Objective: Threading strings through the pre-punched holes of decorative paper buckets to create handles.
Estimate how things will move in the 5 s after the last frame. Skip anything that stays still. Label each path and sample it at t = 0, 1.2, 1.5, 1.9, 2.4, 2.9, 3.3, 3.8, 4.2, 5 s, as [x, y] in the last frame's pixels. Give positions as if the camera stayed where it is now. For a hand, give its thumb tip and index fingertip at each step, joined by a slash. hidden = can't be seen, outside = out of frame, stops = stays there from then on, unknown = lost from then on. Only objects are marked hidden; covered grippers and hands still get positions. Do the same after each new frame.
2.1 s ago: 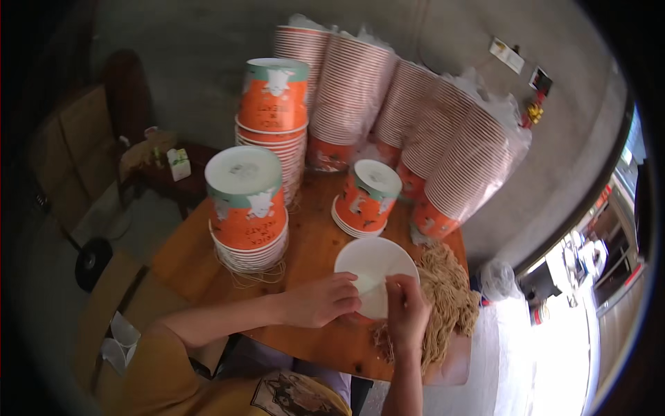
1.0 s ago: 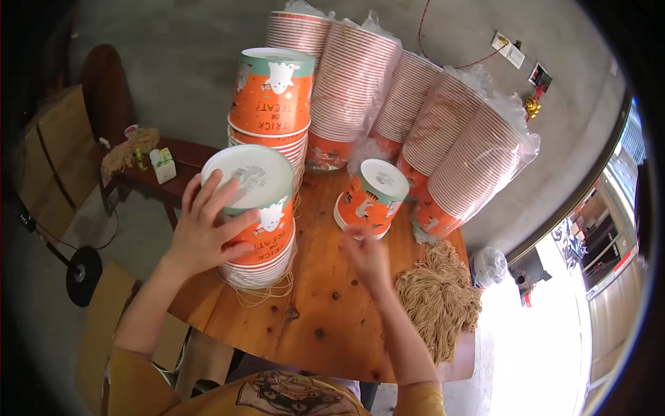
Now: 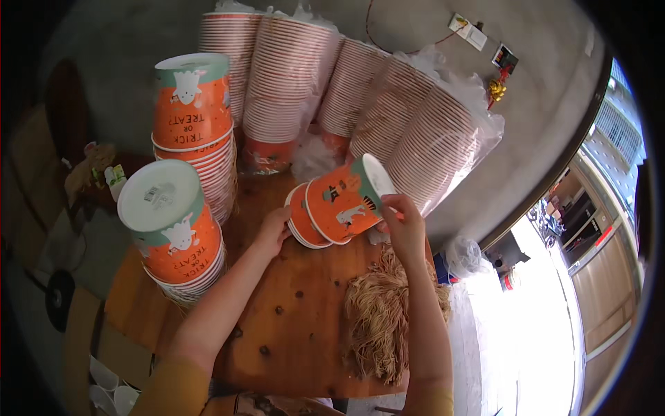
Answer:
orange Halloween paper bucket: [348, 200] [308, 275] [309, 280] [308, 285] [308, 285] [308, 285] [305, 286] [290, 297] [295, 297] [304, 298]
short stack of orange paper buckets: [309, 220] [318, 210] stops
piece of tan twine: hidden hidden hidden [363, 321] [317, 349] [327, 356] [340, 334] [318, 323] [313, 321] [328, 322]
left hand: [287, 207]/[293, 210] [306, 324]/[323, 311] [310, 325]/[331, 308] [363, 339]/[369, 316] [289, 359]/[284, 357] [321, 359]/[304, 351] [307, 309]/[316, 297] [292, 315]/[311, 293] [294, 323]/[317, 303] [320, 318]/[319, 312]
right hand: [385, 208]/[387, 204] [370, 290]/[369, 286] [374, 289]/[374, 288] [364, 329]/[364, 322] [362, 348]/[358, 335] [327, 358]/[331, 358] [341, 335]/[346, 335] [320, 321]/[324, 320] [317, 325]/[324, 325] [329, 323]/[335, 325]

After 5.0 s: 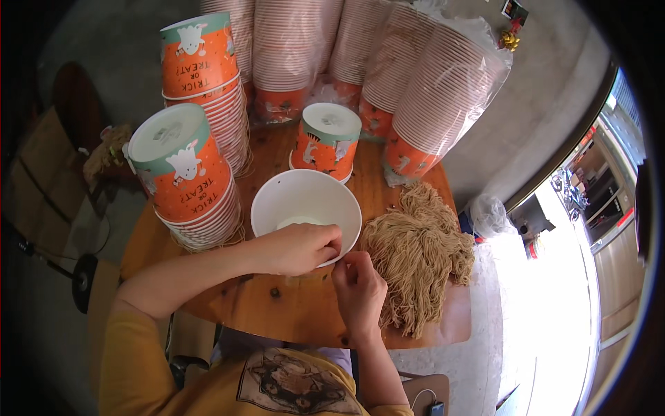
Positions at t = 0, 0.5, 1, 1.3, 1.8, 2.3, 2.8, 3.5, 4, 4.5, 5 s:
piece of tan twine: [340, 260] [342, 237] [359, 248] [356, 244] [362, 254] [363, 253] [344, 261] [345, 258] [348, 263] [349, 261] [357, 257]
left hand: [331, 254]/[331, 250] [337, 243]/[346, 226] [343, 250]/[344, 247] [345, 247]/[347, 244] [356, 259]/[355, 261] [356, 260]/[355, 261] [352, 253]/[356, 255] [342, 260]/[349, 247] [338, 260]/[337, 256] [343, 263]/[345, 250] [348, 261]/[359, 241]
right hand: [342, 261]/[347, 263] [343, 242]/[346, 240] [383, 225]/[379, 226] [367, 272]/[369, 271] [368, 237]/[368, 239] [370, 256]/[374, 254] [340, 266]/[349, 266] [351, 260]/[356, 260] [351, 264]/[358, 262] [351, 266]/[358, 265] [362, 263]/[357, 262]

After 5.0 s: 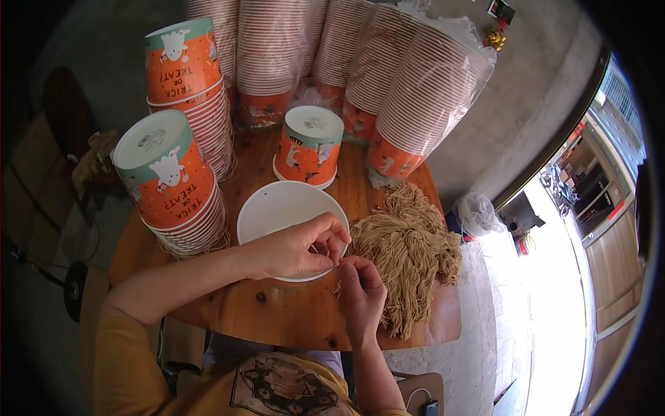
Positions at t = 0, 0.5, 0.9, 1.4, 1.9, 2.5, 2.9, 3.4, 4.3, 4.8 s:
orange Halloween paper bucket: [292, 230] [292, 230] [292, 230] [292, 230] [292, 230] [292, 230] [292, 230] [296, 225] [305, 227] [303, 224]
piece of tan twine: [341, 260] [342, 263] [345, 269] [340, 271] [339, 265] [336, 270] [333, 266] [331, 264] [308, 234] [305, 241]
left hand: [331, 264]/[342, 245] [336, 266]/[343, 244] [339, 267]/[345, 249] [339, 267]/[343, 249] [335, 270]/[340, 254] [321, 264]/[323, 261] [323, 266]/[323, 261] [316, 265]/[315, 255] [304, 245]/[295, 244] [290, 269]/[285, 257]
right hand: [346, 266]/[341, 265] [341, 268]/[347, 264] [348, 274]/[357, 267] [336, 279]/[348, 274] [338, 272]/[348, 268] [340, 275]/[349, 271] [334, 274]/[344, 266] [346, 286]/[349, 278] [317, 234]/[323, 236] [318, 220]/[323, 225]

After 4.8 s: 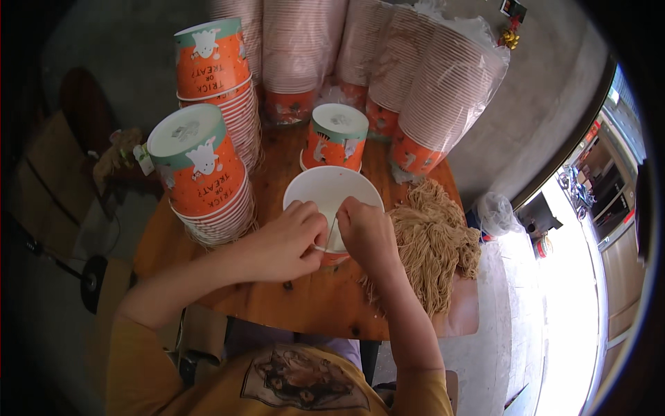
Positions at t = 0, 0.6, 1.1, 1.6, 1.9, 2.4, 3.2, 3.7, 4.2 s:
orange Halloween paper bucket: [332, 211] [343, 215] [352, 230] [331, 207] [314, 198] [321, 204] stops
piece of tan twine: [331, 231] [330, 226] [329, 218] [347, 199] [341, 201] [340, 232] [346, 224] [344, 217] [371, 227]
left hand: [317, 256]/[313, 244] [309, 256]/[320, 249] [298, 250]/[308, 247] [296, 192]/[296, 188] [279, 174]/[286, 167] [355, 259]/[358, 218] [368, 281]/[376, 280] [361, 269]/[355, 279] [369, 242]/[360, 231]
right hand: [344, 210]/[348, 215] [342, 217]/[346, 222] [339, 211]/[344, 216] [438, 226]/[427, 228] [420, 231]/[408, 232] [395, 227]/[380, 226] [412, 231]/[400, 230] [386, 259]/[386, 247] [396, 249]/[394, 251]

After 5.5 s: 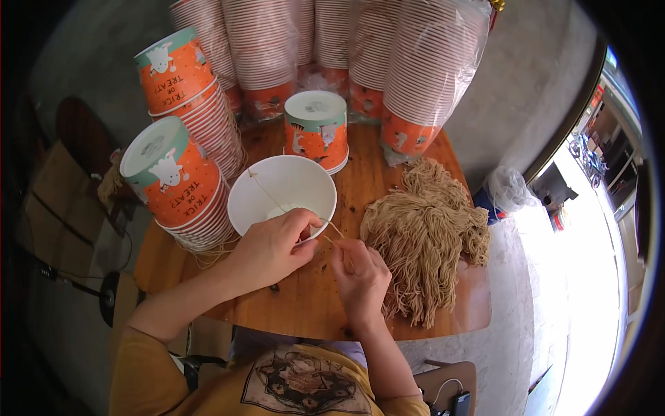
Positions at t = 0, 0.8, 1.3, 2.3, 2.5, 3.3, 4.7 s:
piece of tan twine: [326, 220] [326, 218] [326, 217] [328, 217] [332, 220] [328, 212] [350, 232]
left hand: [313, 246]/[311, 230] [309, 246]/[317, 222] [312, 230]/[314, 230] [327, 231]/[333, 213] [331, 233]/[333, 220] [338, 234]/[343, 232] [344, 236]/[347, 239]
right hand: [337, 249]/[342, 249] [332, 246]/[336, 246] [330, 240]/[333, 241] [333, 222]/[330, 224] [339, 220]/[335, 221] [330, 207]/[322, 201] [362, 236]/[367, 234]

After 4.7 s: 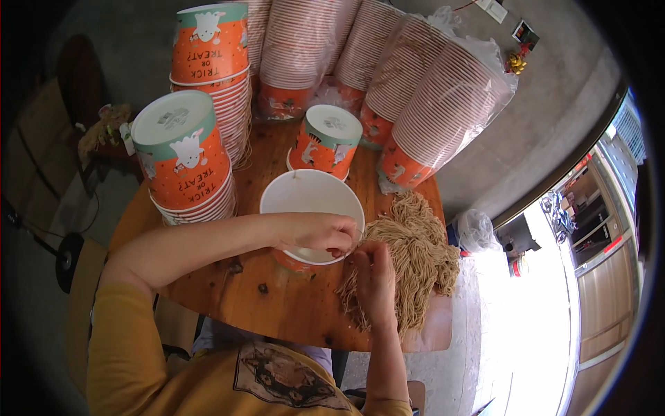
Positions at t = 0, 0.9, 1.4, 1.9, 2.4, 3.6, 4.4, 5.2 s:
piece of tan twine: [350, 250] [361, 238] [356, 236] [357, 243] [353, 243] [348, 256] [346, 256] [355, 255]
left hand: [346, 253]/[347, 255] [354, 244]/[353, 244] [351, 237]/[352, 237] [352, 242]/[354, 238] [342, 251]/[348, 236] [339, 259]/[341, 251] [342, 259]/[349, 242] [347, 258]/[348, 241]
right hand: [359, 255]/[364, 254] [357, 248]/[363, 243] [352, 253]/[357, 251] [368, 257]/[367, 248] [369, 249]/[363, 243] [347, 264]/[355, 262] [348, 262]/[352, 261] [358, 266]/[361, 261]

